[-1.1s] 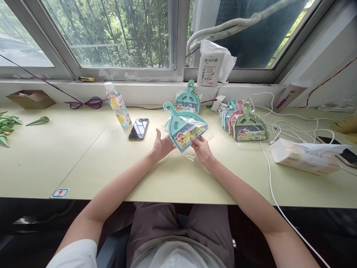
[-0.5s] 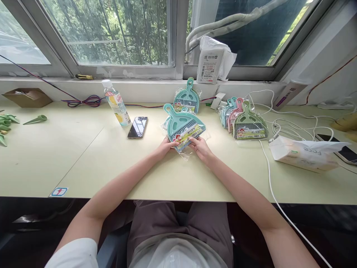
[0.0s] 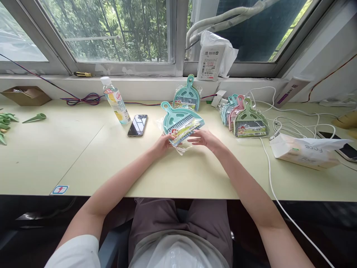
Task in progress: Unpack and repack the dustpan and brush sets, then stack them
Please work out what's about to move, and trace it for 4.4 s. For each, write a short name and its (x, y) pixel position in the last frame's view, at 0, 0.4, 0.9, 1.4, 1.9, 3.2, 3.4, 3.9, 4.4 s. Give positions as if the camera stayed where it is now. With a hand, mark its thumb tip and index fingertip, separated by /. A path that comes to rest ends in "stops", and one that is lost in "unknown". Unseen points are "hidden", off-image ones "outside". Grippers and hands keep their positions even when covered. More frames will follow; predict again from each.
teal dustpan and brush set in clear wrap: (182, 125) (177, 123) (182, 128) (184, 128) (185, 126) (260, 140) (271, 130) (286, 126) (254, 122)
stack of multicolored wrapped dustpan sets: (243, 118) (243, 118) (243, 118) (243, 118) (243, 118) (243, 118) (243, 118) (243, 118) (266, 96)
left hand: (175, 138)/(178, 131) (168, 135)/(172, 129) (171, 139)/(177, 136) (173, 144)/(180, 139) (177, 135)/(176, 130) (199, 149)/(204, 145) (226, 151)/(232, 139) (239, 128)/(240, 129) (231, 122)/(232, 119)
right hand: (194, 131)/(191, 131) (198, 129)/(198, 115) (200, 126)/(196, 125) (198, 128)/(199, 120) (198, 128)/(199, 124) (269, 150)/(269, 140) (282, 143)/(289, 135) (298, 140)/(308, 134) (261, 134)/(270, 129)

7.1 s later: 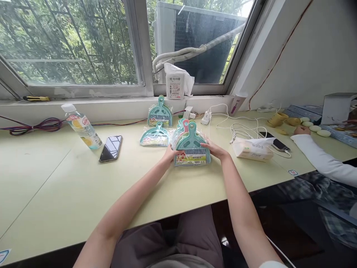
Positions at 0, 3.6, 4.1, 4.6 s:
teal dustpan and brush set in clear wrap: (192, 148) (194, 118) stops
stack of multicolored wrapped dustpan sets: (186, 139) (190, 113) stops
left hand: (185, 151)/(178, 142) (186, 121)/(181, 113) unknown

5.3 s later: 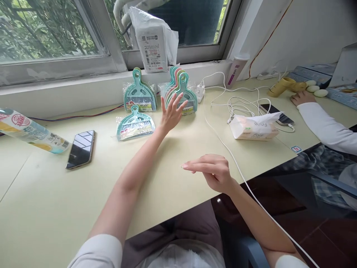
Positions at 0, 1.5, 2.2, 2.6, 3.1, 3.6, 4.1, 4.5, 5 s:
teal dustpan and brush set: (136, 126) (133, 128) (156, 141) (150, 144) (152, 144) (141, 140) (148, 138) (152, 139) (160, 134)
clear plastic bag: (135, 127) (133, 130) (153, 145) (149, 148) (151, 147) (141, 142) (141, 138) (138, 136) (87, 134)
colorful paper label card: (136, 132) (135, 134) (159, 147) (155, 153) (157, 153) (149, 146) (159, 144) (162, 145) (169, 139)
left hand: (184, 110)/(186, 102) (126, 143)/(125, 136) (112, 145)/(123, 147) (115, 139)/(120, 146) (123, 140)/(134, 135) (126, 141)/(126, 135) (128, 146)/(132, 141) (130, 144)/(136, 141) (102, 144)/(77, 135)
right hand: (202, 166)/(184, 170) (164, 137)/(165, 144) (168, 136)/(173, 126) (165, 135)/(166, 125) (167, 134)/(165, 127) (155, 147)/(151, 148) (158, 139)/(162, 133) (159, 140)/(166, 129) (168, 133)/(173, 127)

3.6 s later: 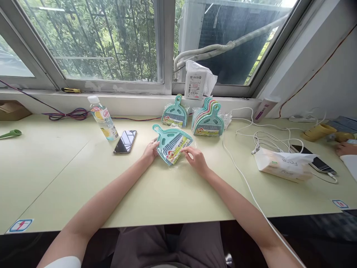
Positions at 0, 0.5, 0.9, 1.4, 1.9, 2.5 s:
teal dustpan and brush set: (173, 144) (180, 144) (182, 146) (189, 144) (184, 144) (172, 149)
clear plastic bag: (174, 146) (175, 142) (173, 141) (139, 130) (139, 134) (139, 134)
colorful paper label card: (178, 150) (187, 151) (189, 153) (195, 150) (193, 150) (203, 155)
left hand: (163, 142)/(163, 138) (164, 146)/(167, 143) (166, 145)/(169, 144) (144, 140)/(133, 129) (172, 149)/(165, 137) (159, 142)/(161, 141)
right hand: (185, 152)/(180, 153) (188, 147)/(191, 143) (189, 147)/(194, 141) (197, 144)/(201, 141) (195, 144)/(196, 142) (202, 151)/(201, 141)

